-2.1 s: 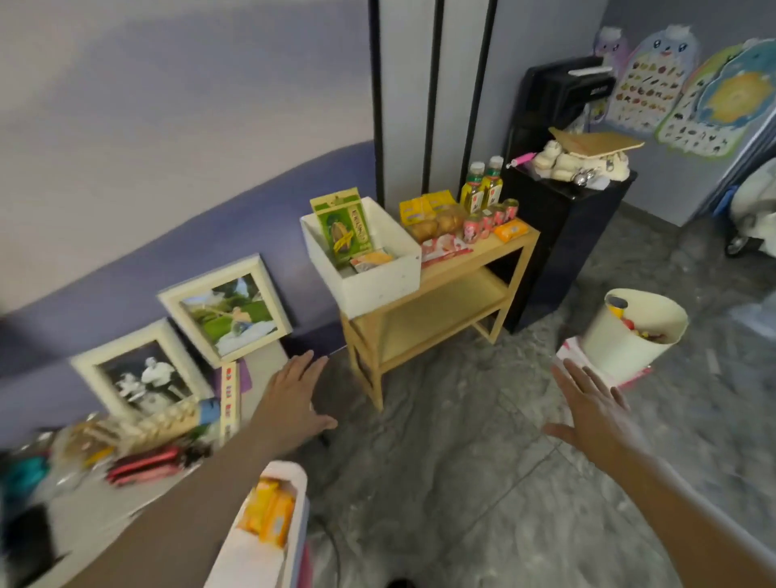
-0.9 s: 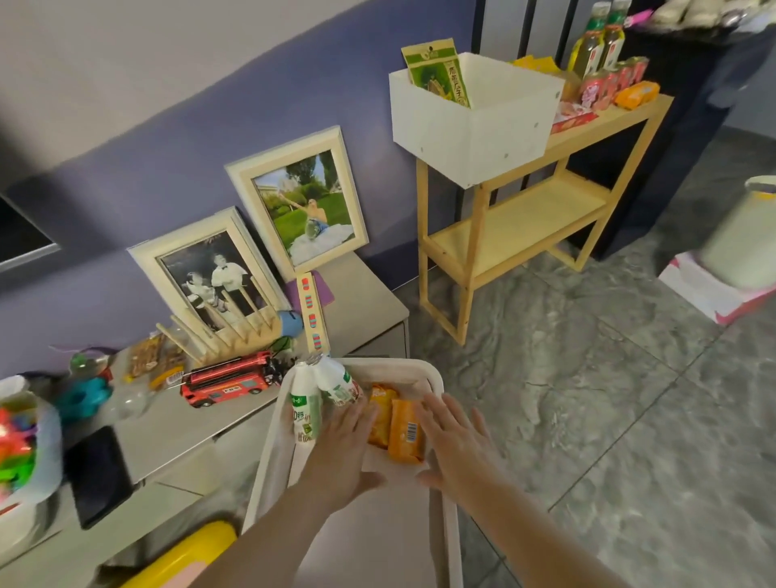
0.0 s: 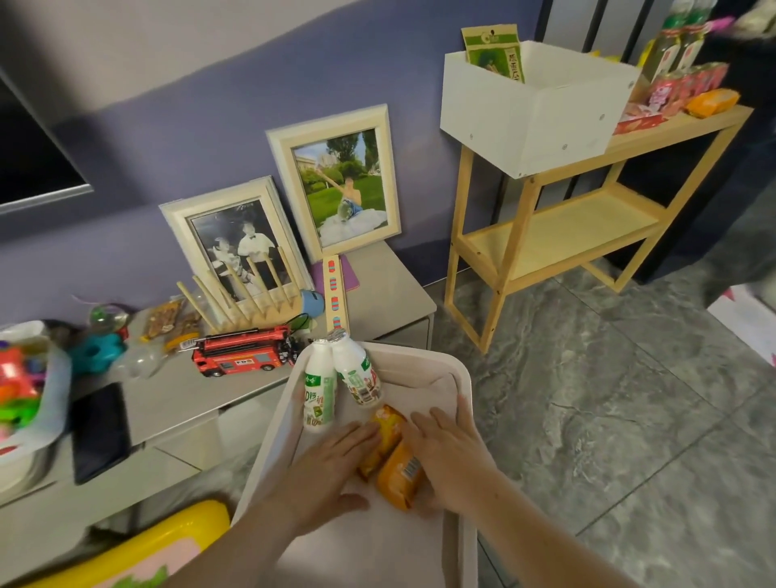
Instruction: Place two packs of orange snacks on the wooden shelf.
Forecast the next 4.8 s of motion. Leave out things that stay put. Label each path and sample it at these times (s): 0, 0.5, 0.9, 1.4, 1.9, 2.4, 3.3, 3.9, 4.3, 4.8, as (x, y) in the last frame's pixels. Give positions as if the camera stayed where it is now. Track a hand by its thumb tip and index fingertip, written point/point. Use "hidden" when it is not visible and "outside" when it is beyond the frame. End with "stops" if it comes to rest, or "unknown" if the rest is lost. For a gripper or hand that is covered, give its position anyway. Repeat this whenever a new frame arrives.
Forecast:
yellow-orange snack pack: (381, 439) (367, 440) (433, 363) outside outside outside (651, 108) (643, 122) stops
orange snack pack with barcode: (403, 472) (399, 462) (553, 389) outside outside outside (703, 95) (685, 111) stops
left hand: (373, 496)/(385, 428) (363, 463)/(361, 420) (426, 397)/(425, 332) outside outside outside (658, 116)/(641, 95) (643, 124)/(625, 104) (691, 81)/(659, 50) outside
right hand: (421, 491)/(404, 418) (416, 470)/(400, 432) (564, 429)/(558, 346) outside outside outside (721, 91)/(703, 72) (702, 107)/(683, 91) (757, 61)/(739, 37) outside

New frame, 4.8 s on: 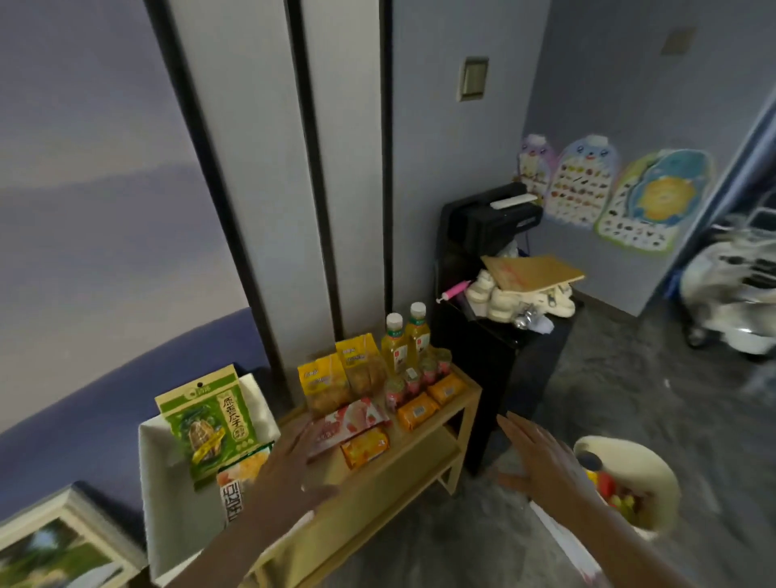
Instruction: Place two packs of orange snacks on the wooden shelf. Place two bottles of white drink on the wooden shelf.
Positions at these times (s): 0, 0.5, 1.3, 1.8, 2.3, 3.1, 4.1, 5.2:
white drink bottle with green label: outside outside outside outside outside outside outside (225, 557)
white drink bottle with green label: outside outside outside outside outside outside outside (442, 536)
left hand: (344, 487)/(320, 419) outside unknown
right hand: (489, 474)/(498, 409) outside outside outside outside outside outside (429, 570)/(485, 508)

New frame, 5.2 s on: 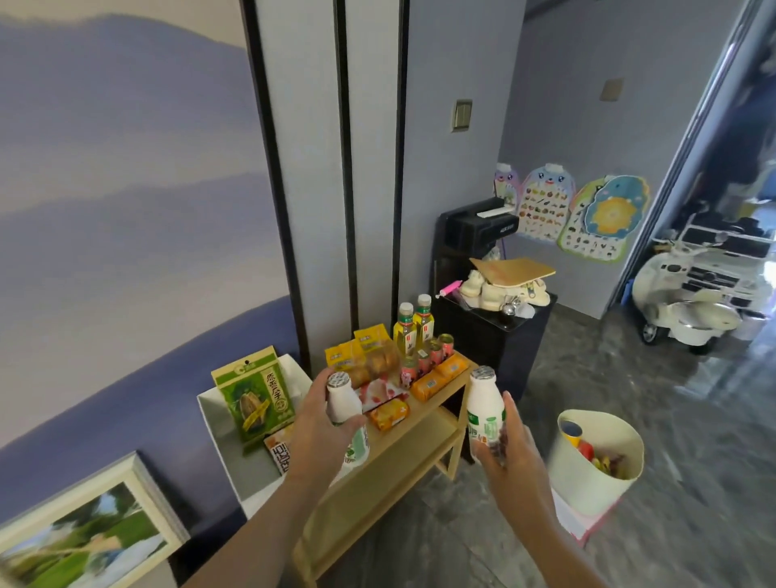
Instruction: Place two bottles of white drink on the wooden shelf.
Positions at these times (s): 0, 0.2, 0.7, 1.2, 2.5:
white drink bottle with green label: (347, 419) (360, 393) (359, 392) (358, 405) (367, 407)
white drink bottle with green label: (485, 409) (458, 374) (387, 388) (363, 403) (389, 397)
left hand: (366, 418)/(334, 367) (377, 393)/(349, 349) (370, 396)/(348, 366) (366, 411)/(348, 388) (380, 414)/(354, 400)
right hand: (475, 439)/(510, 392) (451, 401)/(473, 359) (386, 407)/(390, 375) (361, 420)/(366, 397) (389, 413)/(391, 383)

